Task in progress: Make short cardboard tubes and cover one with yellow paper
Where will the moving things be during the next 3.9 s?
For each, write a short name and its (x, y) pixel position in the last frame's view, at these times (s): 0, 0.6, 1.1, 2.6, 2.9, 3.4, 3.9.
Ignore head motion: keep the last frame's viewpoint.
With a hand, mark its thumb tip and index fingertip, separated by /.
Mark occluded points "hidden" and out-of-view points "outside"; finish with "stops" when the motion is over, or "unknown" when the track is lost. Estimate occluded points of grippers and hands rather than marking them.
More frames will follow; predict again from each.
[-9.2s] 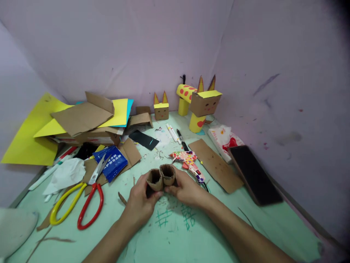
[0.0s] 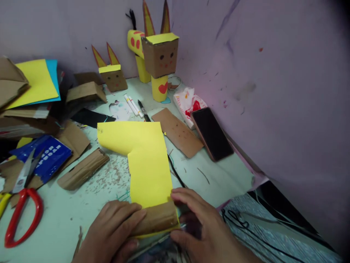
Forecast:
short cardboard tube with black print: (154, 219) (143, 220) (141, 241) (129, 216) (130, 209) stops
L-shaped yellow paper: (147, 162) (107, 176) (113, 193) (120, 165) stops
left hand: (134, 236)/(147, 215) (120, 239)/(133, 215) (88, 219)/(88, 207) (117, 217)/(116, 205) (120, 213)/(123, 208) (125, 214)/(128, 198) (126, 215)/(129, 199)
right hand: (176, 229)/(170, 198) (159, 206)/(150, 186) (163, 231)/(139, 227) (144, 221)/(132, 206) (141, 209)/(133, 197) (141, 202)/(131, 196) (144, 209)/(130, 197)

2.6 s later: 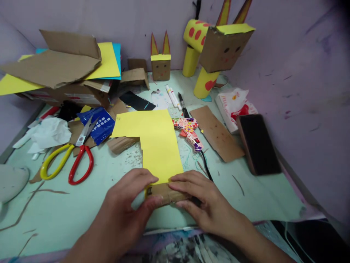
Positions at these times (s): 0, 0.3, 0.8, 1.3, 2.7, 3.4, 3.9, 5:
short cardboard tube with black print: (167, 194) (165, 189) (166, 186) (166, 188) (166, 190) (166, 188) (171, 185) (171, 186)
left hand: (158, 191)/(159, 180) (158, 189)/(160, 185) (161, 191)/(166, 179) (160, 192)/(166, 179) (155, 201)/(156, 177) (153, 201)/(154, 183) (164, 199)/(172, 181) (168, 196)/(171, 171)
right hand: (178, 204)/(169, 187) (176, 192)/(168, 179) (175, 186)/(167, 177) (178, 193)/(168, 178) (179, 196)/(174, 179) (195, 193)/(191, 181) (182, 192)/(181, 172) (182, 182)/(190, 179)

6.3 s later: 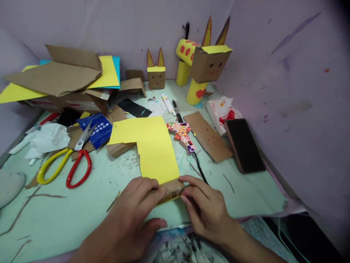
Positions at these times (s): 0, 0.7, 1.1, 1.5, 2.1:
short cardboard tube with black print: (167, 192) (171, 196) (172, 199) stops
left hand: (161, 214)/(168, 193) (163, 202)/(169, 195) (163, 211)/(173, 203) (159, 218)/(172, 205) (168, 213)/(178, 185)
right hand: (187, 198)/(182, 197) (192, 204)/(186, 203) (193, 204)/(186, 203) (194, 212)/(189, 211) (195, 210)/(191, 211)

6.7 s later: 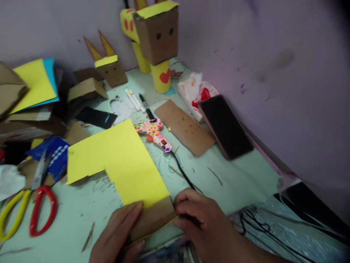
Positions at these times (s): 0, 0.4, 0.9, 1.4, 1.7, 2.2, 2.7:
short cardboard tube with black print: (151, 219) (152, 217) (153, 220) (151, 223) (150, 227) (152, 226) (148, 234)
L-shaped yellow paper: (129, 162) (130, 166) (130, 171) (128, 171) (124, 173) (131, 178) (124, 177)
left hand: (141, 238)/(143, 209) (134, 236)/(138, 213) (123, 252)/(118, 221) (135, 258)/(139, 260) (136, 258)/outside (102, 157)/(99, 149) (109, 131)/(113, 133)
right hand: (179, 218)/(182, 231) (171, 218)/(171, 220) (162, 223)/(174, 239) (160, 227)/(168, 235) (160, 227)/(164, 232) (164, 227)/(163, 234) (162, 232)/(169, 248)

